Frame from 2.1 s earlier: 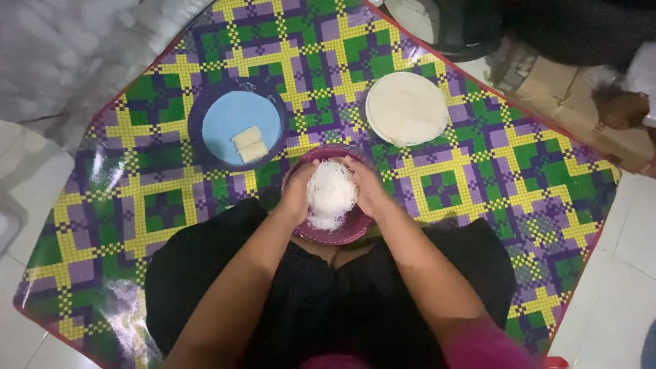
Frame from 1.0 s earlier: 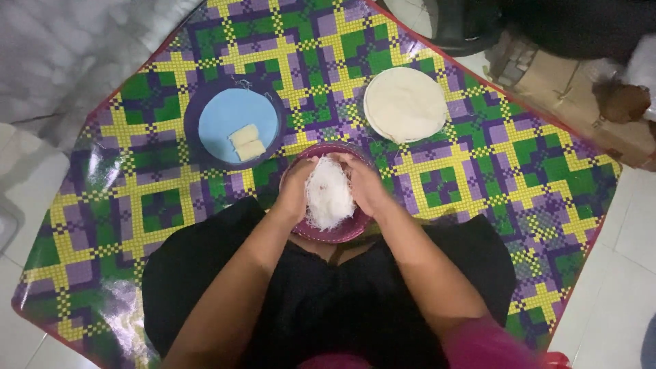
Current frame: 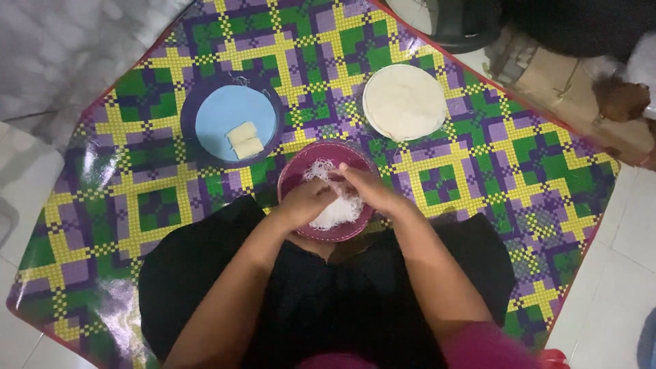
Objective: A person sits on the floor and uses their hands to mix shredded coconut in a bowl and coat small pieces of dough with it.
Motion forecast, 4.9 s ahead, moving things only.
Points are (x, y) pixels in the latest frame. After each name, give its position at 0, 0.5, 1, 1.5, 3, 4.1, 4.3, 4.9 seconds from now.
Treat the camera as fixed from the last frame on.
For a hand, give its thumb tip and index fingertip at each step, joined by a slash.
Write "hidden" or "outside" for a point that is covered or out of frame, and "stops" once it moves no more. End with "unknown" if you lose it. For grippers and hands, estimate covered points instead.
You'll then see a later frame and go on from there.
left hand: (336, 197)/(332, 197) (329, 189)/(315, 178) (329, 181)/(319, 179) (325, 169)/(325, 169) (327, 169)/(315, 170) (319, 169)/(316, 169) stops
right hand: (335, 163)/(327, 172) (338, 167)/(341, 161) (336, 172)/(336, 168) (345, 154)/(336, 157) (329, 171)/(332, 168) (341, 163)/(333, 157) stops

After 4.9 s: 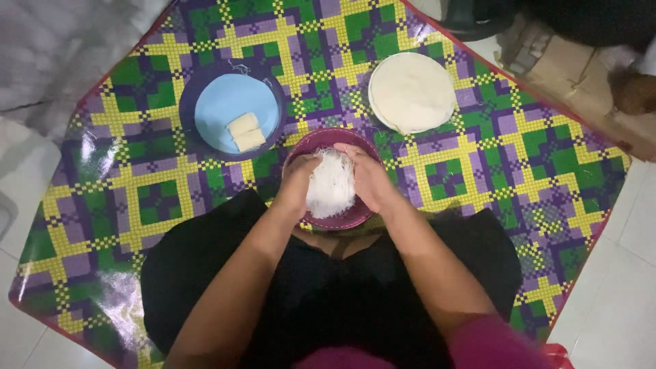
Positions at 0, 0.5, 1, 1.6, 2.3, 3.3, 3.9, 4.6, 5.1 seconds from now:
left hand: (320, 157)/(318, 159) (317, 153)/(316, 151) (318, 149)/(318, 146) (333, 166)/(322, 157) (331, 165)/(316, 160) (322, 152)/(325, 155) (327, 151)/(324, 152) (330, 156)/(323, 153) (323, 141)/(323, 136)
right hand: (349, 152)/(336, 143) (358, 149)/(336, 139) (373, 153)/(342, 134) (344, 155)/(336, 146) (341, 157)/(347, 149) (348, 149)/(338, 154) (353, 144)/(342, 148) (342, 189)/(344, 184) (329, 163)/(337, 149)

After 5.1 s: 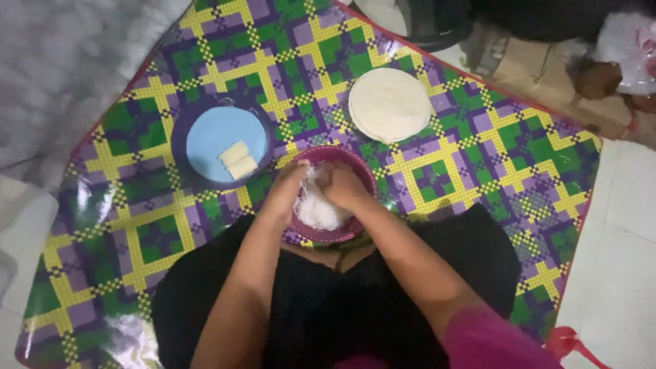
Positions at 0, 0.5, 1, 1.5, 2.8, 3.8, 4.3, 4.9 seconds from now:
clump of white shredded coconut: (319, 204) (322, 209) (323, 203) (330, 206) (331, 201) (329, 202) (330, 200) (329, 196)
left hand: (305, 163)/(306, 158) (317, 164)/(316, 162) (310, 161)/(308, 158) (341, 182)/(338, 165) (322, 172)/(307, 172) (321, 174)/(324, 178) (315, 172)/(315, 167) (310, 167)/(311, 159)
right hand: (316, 183)/(322, 169) (330, 199)/(328, 177) (330, 211)/(330, 193) (341, 200)/(340, 188) (336, 165)/(340, 161) (334, 171)/(332, 182) (347, 165)/(336, 167) (356, 164)/(340, 160)

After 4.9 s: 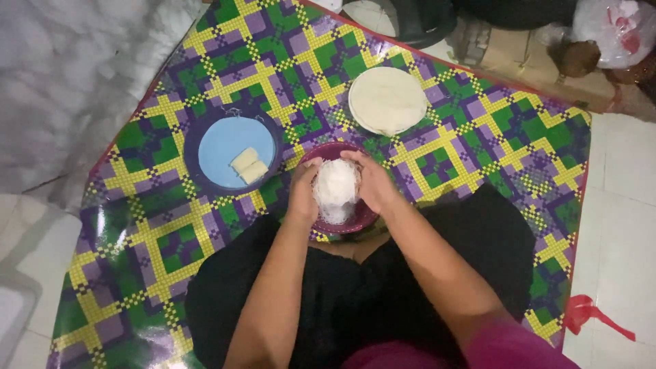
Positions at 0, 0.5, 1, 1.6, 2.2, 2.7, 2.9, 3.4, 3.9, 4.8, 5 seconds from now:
left hand: (315, 161)/(315, 156) (313, 159)/(317, 153) (313, 158)/(319, 152) (326, 162)/(325, 159) (335, 168)/(325, 165) (330, 171)/(318, 175) (331, 167)/(321, 175) (338, 172)/(330, 172) (340, 171)/(329, 169) (342, 163)/(325, 159) (344, 160)/(342, 163)
right hand: (358, 152)/(342, 152) (364, 151)/(345, 149) (367, 151)/(346, 147) (367, 152)/(347, 147) (356, 155)/(348, 152) (339, 162)/(341, 163) (339, 162)/(336, 171) (351, 154)/(338, 160) (347, 165)/(341, 171) stops

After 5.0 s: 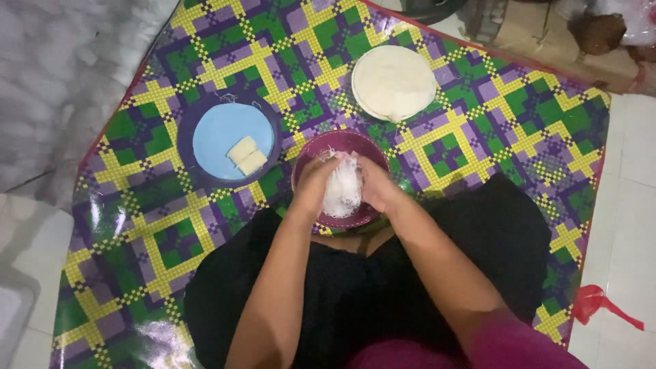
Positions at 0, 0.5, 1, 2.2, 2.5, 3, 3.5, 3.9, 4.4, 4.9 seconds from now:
clump of white shredded coconut: (342, 186) (344, 186) (345, 183) (335, 192) (330, 198) (332, 195) (337, 194) (335, 192) (335, 201) (336, 205)
left hand: (346, 154)/(344, 155) (345, 157)/(338, 161) (335, 160)/(338, 169) (317, 147)/(313, 155) (310, 142)/(309, 148) (327, 153)/(323, 162) (330, 154)/(326, 167) (329, 151)/(332, 163) (328, 168)/(325, 159) (328, 178)/(324, 167)
right hand: (351, 152)/(340, 161) (339, 179)/(346, 161) (346, 174)/(345, 151) (334, 170)/(333, 156) (319, 188)/(320, 180) (349, 196)/(346, 189) (342, 164)/(338, 175) (343, 157)/(334, 164) (361, 157)/(337, 160) (350, 164)/(340, 169)

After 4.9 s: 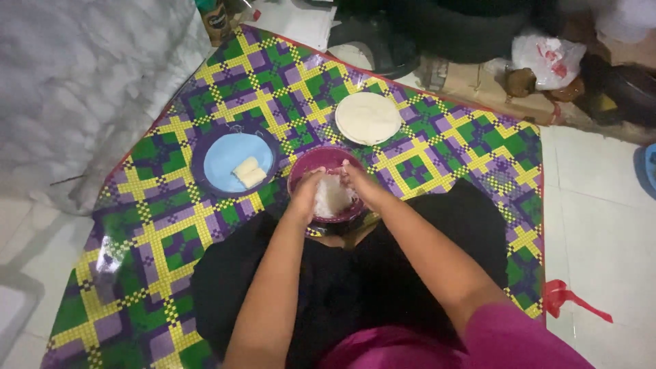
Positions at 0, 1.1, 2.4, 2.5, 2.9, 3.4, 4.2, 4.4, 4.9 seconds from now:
clump of white shredded coconut: (332, 196) (332, 182) (337, 175) (336, 173) (344, 165) stops
left hand: (325, 168)/(322, 165) (330, 155)/(325, 162) (331, 162)/(324, 156) (332, 160)/(325, 154) (337, 163)/(335, 151) (338, 171)/(336, 162) (341, 170)/(333, 159) (344, 168)/(337, 157) (346, 168)/(339, 157)
right hand: (343, 160)/(335, 170) (333, 155)/(332, 160) (340, 154)/(336, 157) (339, 158)/(336, 155) (352, 132)/(339, 136) (344, 151)/(339, 151) (347, 150)/(336, 141) (347, 143)/(338, 140) (346, 156)/(338, 138)

